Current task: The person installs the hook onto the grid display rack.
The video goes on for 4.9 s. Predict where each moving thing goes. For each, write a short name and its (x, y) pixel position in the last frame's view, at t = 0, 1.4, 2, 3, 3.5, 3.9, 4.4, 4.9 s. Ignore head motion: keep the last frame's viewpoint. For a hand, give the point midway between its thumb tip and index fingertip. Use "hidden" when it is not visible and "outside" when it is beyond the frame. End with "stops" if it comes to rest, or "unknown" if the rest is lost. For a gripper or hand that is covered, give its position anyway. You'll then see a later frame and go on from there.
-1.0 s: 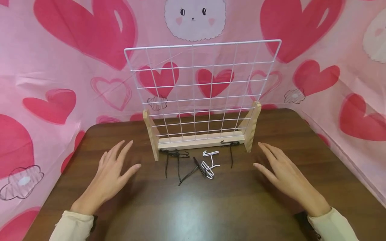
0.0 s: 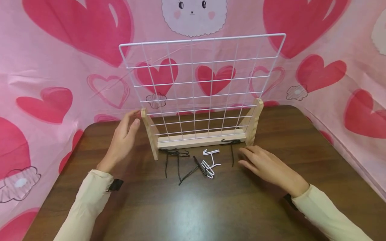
black wire hook: (232, 145) (231, 143) (233, 146) (232, 157) (235, 157) (237, 153) (237, 148) (239, 142)
left hand: (138, 115) (150, 108) stops
right hand: (240, 157) (237, 157) (233, 155) (233, 149) (236, 148) (238, 145) (241, 141) (246, 137)

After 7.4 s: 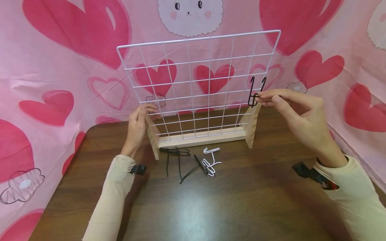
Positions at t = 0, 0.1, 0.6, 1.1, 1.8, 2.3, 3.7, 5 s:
black wire hook: (255, 93) (256, 91) (260, 77) (263, 68) (260, 70) stops
black wire hook: (198, 166) (198, 166) (198, 166) (198, 166) (198, 166) (198, 166) (198, 166) (188, 174)
right hand: (271, 98) (272, 95) (276, 81) (277, 71) (274, 75) (269, 84) (239, 124) (188, 171)

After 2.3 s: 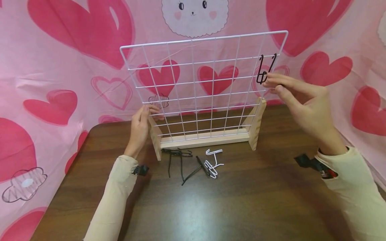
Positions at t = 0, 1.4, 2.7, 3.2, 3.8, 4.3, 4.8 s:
black wire hook: (200, 167) (200, 167) (190, 176) (193, 175) (197, 180) (195, 169) (197, 174)
right hand: (275, 86) (244, 126) (190, 172) (193, 181) (199, 183) (196, 164) (195, 169)

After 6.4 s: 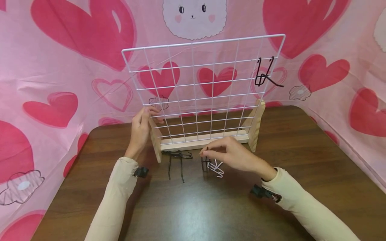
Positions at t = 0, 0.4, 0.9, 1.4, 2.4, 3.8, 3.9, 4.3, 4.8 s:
black wire hook: (205, 162) (210, 158) (213, 150) (218, 141) (223, 124) (220, 119) stops
right hand: (202, 157) (205, 152) (211, 145) (220, 138) (227, 127) (219, 134) stops

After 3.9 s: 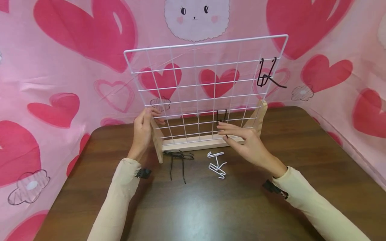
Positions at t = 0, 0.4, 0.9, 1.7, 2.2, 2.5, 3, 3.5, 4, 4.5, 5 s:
right hand: (221, 136) (220, 136) (219, 138) (221, 147) (218, 158) (219, 160) (223, 162) (226, 170) (226, 168) (223, 170) (221, 172)

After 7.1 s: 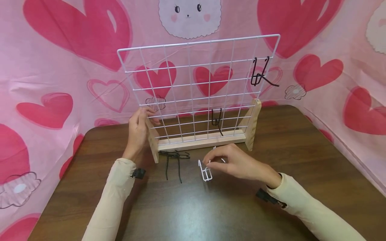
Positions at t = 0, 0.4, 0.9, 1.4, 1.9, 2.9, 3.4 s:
white wire hook: (206, 171) (209, 171) (209, 159) (212, 140) (216, 122) (219, 94) (218, 89)
right hand: (206, 167) (206, 167) (210, 160) (215, 145) (220, 129) (222, 96) (219, 96)

